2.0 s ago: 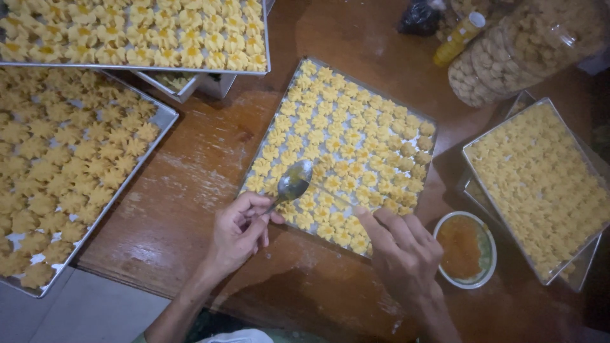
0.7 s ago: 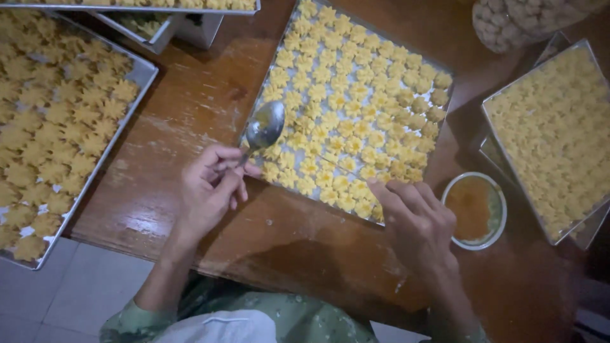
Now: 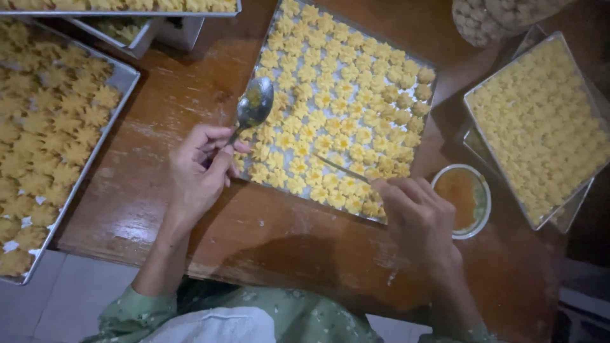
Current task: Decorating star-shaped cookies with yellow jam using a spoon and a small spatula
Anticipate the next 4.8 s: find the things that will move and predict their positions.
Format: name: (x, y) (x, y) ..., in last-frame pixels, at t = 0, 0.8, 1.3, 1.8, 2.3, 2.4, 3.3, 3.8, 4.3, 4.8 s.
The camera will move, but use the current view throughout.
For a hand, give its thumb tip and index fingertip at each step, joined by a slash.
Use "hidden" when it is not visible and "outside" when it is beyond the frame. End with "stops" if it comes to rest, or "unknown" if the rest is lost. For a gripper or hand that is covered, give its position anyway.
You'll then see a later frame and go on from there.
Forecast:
metal spoon: (252, 109) (265, 102) (266, 103) (264, 102) (258, 104) (258, 110) (280, 177) (257, 161) (214, 115) (227, 102)
small knife-like spatula: (353, 174) (338, 199) (335, 201) (339, 199) (375, 171) (394, 147) (409, 42) (409, 49) (402, 106) (394, 153)
square metal tray of star-shaped cookies: (337, 111) (337, 111) (337, 111) (337, 111) (337, 111) (337, 111) (323, 120) (313, 119) (298, 129) (298, 140)
left hand: (229, 150)/(231, 133) (240, 139)/(243, 122) (239, 139)/(244, 124) (237, 139)/(240, 125) (235, 141)/(236, 125) (232, 146)/(234, 128) (263, 211)/(266, 199) (248, 197)/(246, 188) (219, 154)/(210, 136) (217, 143)/(215, 126)
right hand: (383, 194)/(374, 192) (367, 204)/(358, 206) (366, 204)/(355, 208) (371, 204)/(360, 209) (402, 183)/(394, 180) (428, 172)/(423, 161) (429, 69)/(419, 53) (431, 83)/(418, 67) (401, 176)/(404, 114) (411, 183)/(406, 172)

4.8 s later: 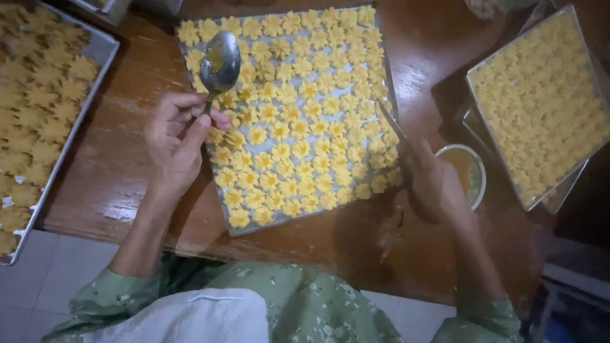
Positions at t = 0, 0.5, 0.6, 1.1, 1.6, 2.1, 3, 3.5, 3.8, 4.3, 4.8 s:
metal spoon: (218, 71) (246, 56) (247, 52) (250, 31) (219, 54) (228, 61) (243, 67) (255, 70) (257, 74) (264, 74) (277, 75)
small knife-like spatula: (396, 129) (400, 161) (400, 165) (377, 127) (303, 64) (275, 57) (294, 62) (309, 65) (311, 58) (329, 87) (341, 112)
square metal tray of star-shaped cookies: (295, 114) (312, 120) (313, 120) (317, 127) stops
left hand: (209, 116)/(206, 97) (227, 98)/(229, 81) (229, 94)/(229, 77) (227, 80)/(228, 60) (201, 95)/(202, 86) (203, 101)/(210, 87) (217, 103)/(224, 91) (229, 103)/(236, 93) (231, 106)/(239, 97) (240, 109)/(247, 98) (259, 117)/(257, 109)
right hand: (411, 160)/(407, 148) (407, 194)/(406, 177) (406, 201)/(406, 174) (388, 148)/(390, 122) (359, 83)/(324, 69) (333, 71)/(300, 58) (360, 89)/(321, 69) (367, 90)/(336, 69) (377, 92)/(341, 69) (355, 114)/(347, 87) (367, 135)/(357, 115)

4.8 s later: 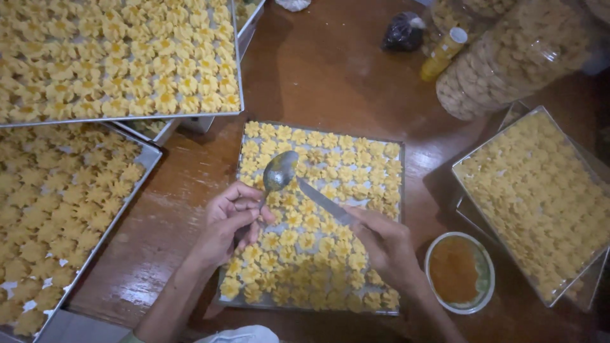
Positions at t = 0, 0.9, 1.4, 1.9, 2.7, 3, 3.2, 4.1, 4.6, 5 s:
metal spoon: (277, 176) (270, 177) (239, 171) (234, 169) (234, 169) (234, 168) (242, 169) (257, 178) stops
small knife-like spatula: (331, 206) (322, 173) (297, 145) (282, 139) (273, 137) (287, 150) (294, 173) (300, 184) stops
left hand: (260, 210)/(260, 203) (249, 209)/(252, 195) (224, 205)/(225, 192) (220, 202)/(221, 190) (220, 202)/(221, 189) (220, 201)/(222, 188) (227, 200)/(232, 194) (234, 209)/(240, 199) stops
right hand: (354, 226)/(345, 208) (367, 196)/(345, 189) (333, 166)/(312, 152) (319, 154)/(297, 144) (303, 157)/(293, 148) (328, 173)/(308, 160) (341, 181)/(311, 178) (350, 196)/(319, 191) (358, 204)/(319, 192) (353, 202)/(320, 193)

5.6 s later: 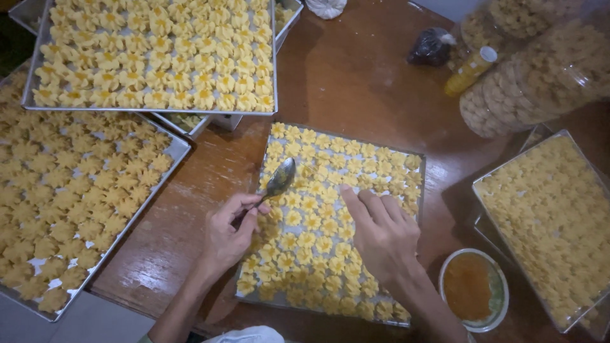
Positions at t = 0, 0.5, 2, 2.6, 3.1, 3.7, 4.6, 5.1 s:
metal spoon: (278, 182) (256, 174) (254, 173) (254, 173) (254, 173) (281, 179) (295, 190) (293, 191)
small knife-like spatula: (326, 182) (312, 164) (301, 160) (298, 156) (299, 156) (325, 216) (343, 214) (340, 209)
left hand: (254, 209)/(260, 202) (235, 204)/(242, 191) (235, 204)/(240, 191) (235, 203)/(240, 190) (234, 202)/(240, 190) (259, 210)/(266, 199) (269, 220)/(276, 213) (267, 221)/(276, 213)
right hand: (368, 196)/(344, 189) (347, 188)/(328, 175) (333, 178)/(319, 173) (329, 175)/(315, 168) (330, 179)/(315, 165) (363, 231)/(338, 225) (387, 236)/(364, 227) (379, 230)/(364, 224)

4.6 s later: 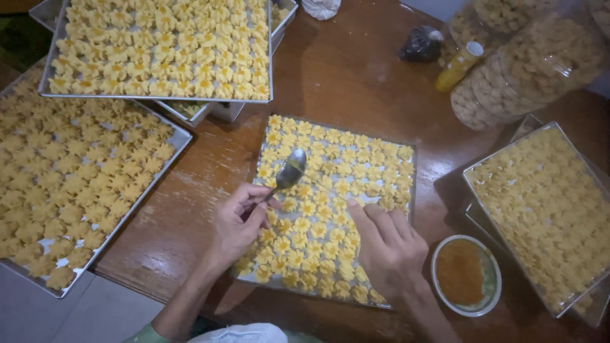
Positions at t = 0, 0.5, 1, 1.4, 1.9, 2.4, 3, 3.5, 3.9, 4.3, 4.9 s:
metal spoon: (289, 173) (287, 175) (280, 181) (245, 165) (247, 164) (248, 164) (247, 164) (246, 163) (252, 160) (263, 163) (267, 164)
small knife-like spatula: (333, 191) (330, 186) (324, 174) (305, 169) (291, 165) (290, 166) (298, 169) (288, 159) (302, 168) (297, 196) (309, 187)
left hand: (265, 202)/(271, 196) (262, 203)/(271, 196) (255, 209)/(261, 202) (229, 195)/(232, 182) (231, 195)/(235, 183) (231, 194)/(235, 183) (230, 194)/(235, 182) (229, 194)/(233, 182) (235, 193)/(238, 180) (249, 193)/(252, 187) (253, 197)/(255, 189)
right hand: (375, 211)/(352, 202) (366, 205)/(351, 198) (369, 194)/(341, 184) (340, 187)/(321, 177) (325, 185)/(309, 175) (323, 188)/(309, 175) (331, 188)/(316, 176) (320, 176)/(308, 173) (343, 187)/(323, 180) (346, 210)/(313, 201) (337, 198)/(324, 193)

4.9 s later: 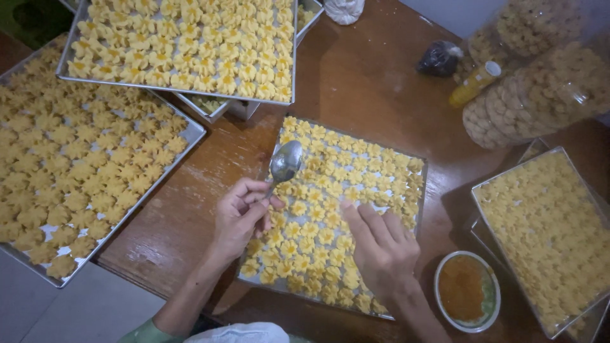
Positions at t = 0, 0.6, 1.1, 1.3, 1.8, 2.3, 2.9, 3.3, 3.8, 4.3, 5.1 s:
metal spoon: (284, 167) (287, 171) (283, 171) (282, 173) (281, 179) (260, 165) (255, 161) (256, 162) (256, 162) (277, 171) (287, 178)
small knife-like spatula: (329, 194) (327, 198) (332, 194) (333, 190) (329, 177) (328, 172) (320, 168) (323, 168) (329, 169) (329, 166) (333, 178)
left hand: (267, 199)/(270, 191) (270, 207)/(271, 199) (264, 205)/(267, 197) (263, 206)/(265, 197) (260, 205)/(264, 200) (244, 195)/(245, 183) (241, 192)/(243, 181) (241, 193)/(242, 181) (240, 192)/(243, 180) (254, 201)/(262, 187) (260, 206)/(272, 195)
right hand: (356, 208)/(345, 202) (352, 224)/(347, 203) (385, 215)/(356, 206) (384, 209)/(353, 203) (380, 198)/(348, 190) (365, 197)/(348, 187) (353, 194)/(337, 179) (351, 186)/(339, 179) (355, 184)/(346, 181) (366, 190)/(350, 176) (370, 200)/(355, 190)

